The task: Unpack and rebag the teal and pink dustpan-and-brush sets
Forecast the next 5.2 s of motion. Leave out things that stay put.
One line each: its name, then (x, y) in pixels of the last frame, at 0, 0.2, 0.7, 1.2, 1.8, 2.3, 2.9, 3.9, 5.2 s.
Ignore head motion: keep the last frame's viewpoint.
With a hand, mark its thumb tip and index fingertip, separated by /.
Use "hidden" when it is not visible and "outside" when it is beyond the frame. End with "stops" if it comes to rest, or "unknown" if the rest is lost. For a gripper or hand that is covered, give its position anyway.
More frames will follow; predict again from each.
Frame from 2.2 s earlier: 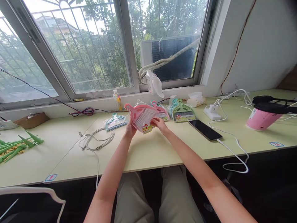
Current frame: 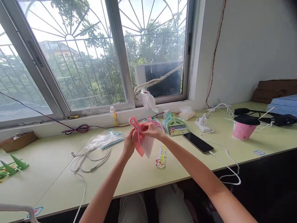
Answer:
pink dustpan: (139, 142) (140, 141) (116, 139) (130, 146) (148, 155) (144, 155) (143, 156) (148, 152) (130, 141)
pink hand brush: (144, 138) (145, 136) (173, 132) (181, 152) (161, 145) (146, 154) (146, 155) (150, 150) (133, 143)
colorful label card: (161, 157) (161, 157) (161, 157) (161, 157) (161, 157) (161, 157) (161, 157) (161, 157) (151, 187)
left hand: (136, 130)/(139, 129) (139, 127)/(141, 126) (104, 133)/(108, 136) unknown
right hand: (140, 133)/(141, 132) (142, 130)/(143, 129) (166, 127)/(168, 126) (176, 144)/(178, 143) (153, 140)/(158, 141) (141, 147)/(141, 145) (140, 147)/(141, 147) (143, 145)/(144, 146) (156, 194)/(147, 198)

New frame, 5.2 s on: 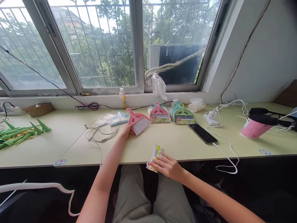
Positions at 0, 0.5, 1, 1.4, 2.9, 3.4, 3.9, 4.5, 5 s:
pink dustpan: (136, 122) (134, 119) (131, 119) (131, 117) (137, 121) (135, 119) (134, 116) (134, 117) (132, 119)
pink hand brush: (139, 124) (137, 120) (133, 119) (133, 118) (139, 122) (137, 120) (136, 118) (136, 119) (135, 120)
colorful label card: (155, 158) (156, 90) (138, 120) (138, 119) (143, 121) (141, 120) (141, 118) (140, 120) (139, 121)
clear plastic bag: (112, 118) (112, 118) (112, 118) (112, 118) (120, 117) (122, 114) (121, 113) (121, 112) (120, 114)
left hand: (136, 122)/(135, 121) (131, 119)/(132, 120) (131, 119)/(130, 118) (133, 124)/(130, 119) (124, 123)/(124, 121) (123, 119)/(125, 119) unknown
right hand: (156, 166)/(148, 167) (154, 103)/(151, 96) (134, 124)/(133, 121) (139, 123)/(136, 119) (144, 123)/(145, 121) (142, 122)/(143, 120) stops

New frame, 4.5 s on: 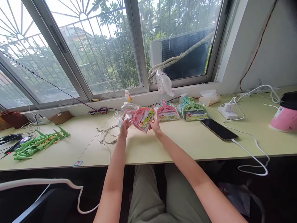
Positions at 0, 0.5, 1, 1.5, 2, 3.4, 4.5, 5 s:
pink dustpan: (141, 118) (139, 120) (143, 117) (142, 116) (146, 113) (139, 120) (147, 114) (145, 116)
pink hand brush: (143, 119) (141, 120) (144, 118) (144, 117) (148, 114) (141, 120) (148, 115) (147, 118)
clear plastic bag: (127, 113) (127, 116) (138, 113) (140, 112) (145, 110) (139, 120) (148, 115) (147, 117)
left hand: (129, 118)/(126, 114) (128, 118)/(126, 115) (140, 122)/(141, 119) (140, 120)/(140, 115) (145, 121)/(133, 113) (143, 122)/(143, 117) (147, 120)/(148, 118) (146, 121)/(144, 119)
right hand: (147, 121)/(149, 120) (147, 122)/(148, 121) (148, 122)/(150, 120) (147, 120)/(150, 119) (149, 119)/(152, 116) (142, 126)/(143, 123) (150, 119)/(153, 118) (150, 121)/(153, 119)

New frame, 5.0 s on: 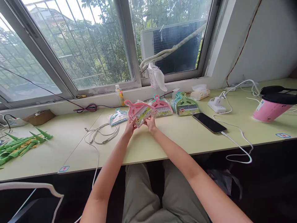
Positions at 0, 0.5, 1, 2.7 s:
pink dustpan: (138, 112) (139, 110) (140, 112) (133, 116)
pink hand brush: (140, 114) (141, 111) (142, 113) (134, 117)
colorful label card: (143, 116) (143, 114) (144, 116) (134, 121)
clear plastic bag: (140, 113) (141, 111) (142, 113) (133, 118)
left hand: (139, 118)/(137, 115) (140, 121)/(140, 119) (140, 119)/(138, 115) (129, 122)/(129, 118)

